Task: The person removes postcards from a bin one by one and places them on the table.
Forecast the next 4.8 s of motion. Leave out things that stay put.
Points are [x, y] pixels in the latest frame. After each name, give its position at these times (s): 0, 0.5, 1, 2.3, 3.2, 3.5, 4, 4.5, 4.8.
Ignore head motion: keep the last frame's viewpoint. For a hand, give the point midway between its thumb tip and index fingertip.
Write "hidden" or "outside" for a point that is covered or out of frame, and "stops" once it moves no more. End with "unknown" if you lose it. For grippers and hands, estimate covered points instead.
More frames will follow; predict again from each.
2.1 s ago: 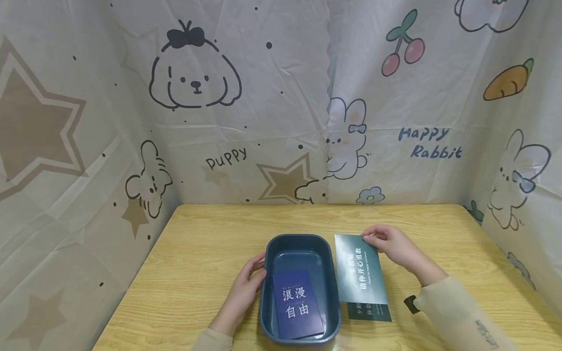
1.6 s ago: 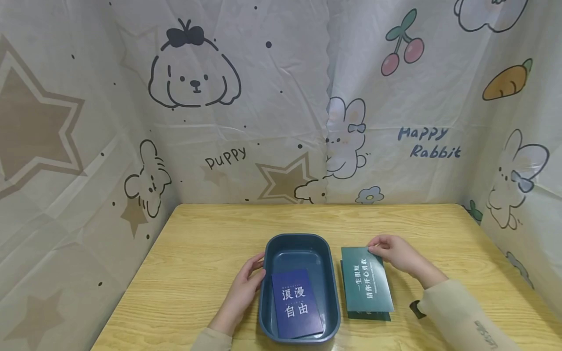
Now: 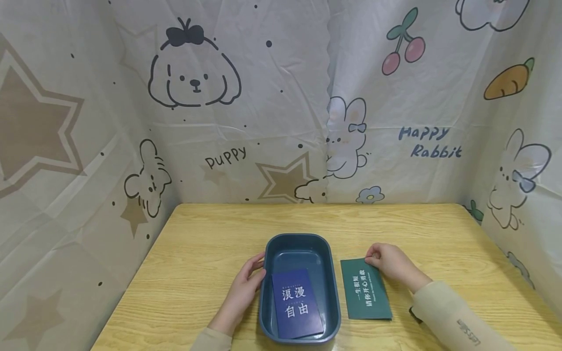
right hand: [357, 257] [358, 258] [358, 259] [359, 260] [354, 255] [344, 248] [313, 250] [293, 271] [292, 276]

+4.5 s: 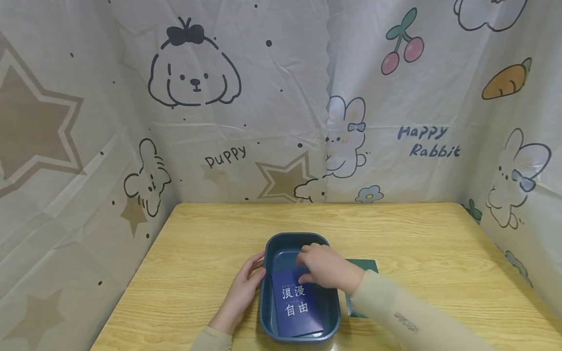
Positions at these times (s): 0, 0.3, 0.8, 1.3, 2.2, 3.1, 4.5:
blue postcard with four large white characters: [296, 301] [296, 301] [297, 302] [297, 301] [297, 300] [294, 298] [324, 256]
right hand: [292, 270] [291, 274] [293, 274] [294, 275] [293, 270] [292, 262] [329, 224]

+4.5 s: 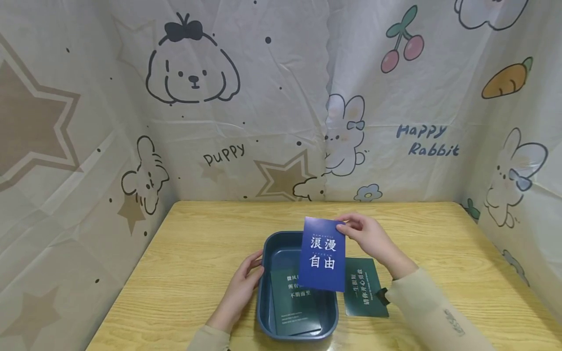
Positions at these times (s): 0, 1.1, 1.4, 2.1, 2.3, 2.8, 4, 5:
blue postcard with four large white characters: [322, 254] [362, 268] [364, 275] [363, 281] stops
right hand: [328, 223] [357, 237] [358, 244] [356, 250] [356, 250] [357, 251] [357, 254] [357, 256]

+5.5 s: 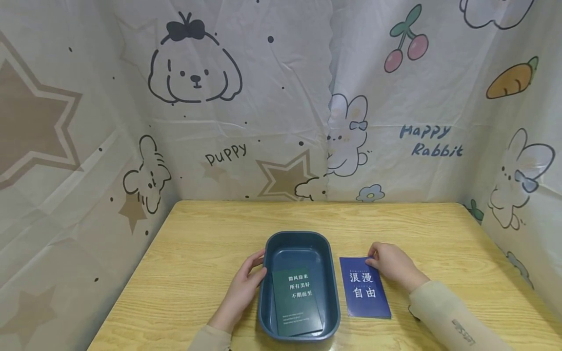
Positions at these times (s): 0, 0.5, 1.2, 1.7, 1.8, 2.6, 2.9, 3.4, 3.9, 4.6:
right hand: [359, 256] [359, 256] [359, 258] [356, 255] [354, 253] [316, 251] [301, 260] [293, 271] stops

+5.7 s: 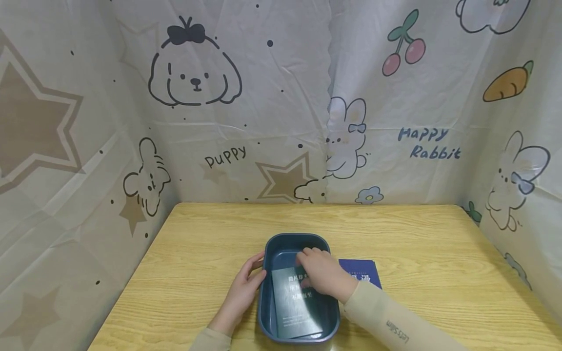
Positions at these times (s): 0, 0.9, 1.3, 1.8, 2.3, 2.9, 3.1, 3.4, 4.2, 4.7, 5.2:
green postcard with three rows of white characters: [296, 301] [296, 301] [296, 297] [311, 266] [338, 257] [357, 257] [362, 260] [363, 266] [363, 278] stops
right hand: [293, 273] [297, 267] [296, 261] [316, 234] [341, 223] [356, 224] [360, 227] [360, 234] [357, 246] stops

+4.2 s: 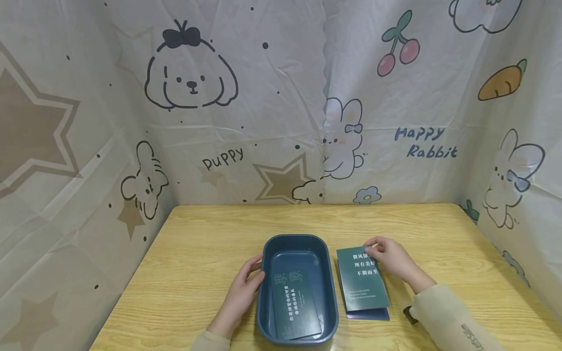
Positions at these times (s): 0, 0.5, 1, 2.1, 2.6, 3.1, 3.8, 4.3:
right hand: [355, 246] [355, 249] [356, 250] [356, 253] [356, 256] stops

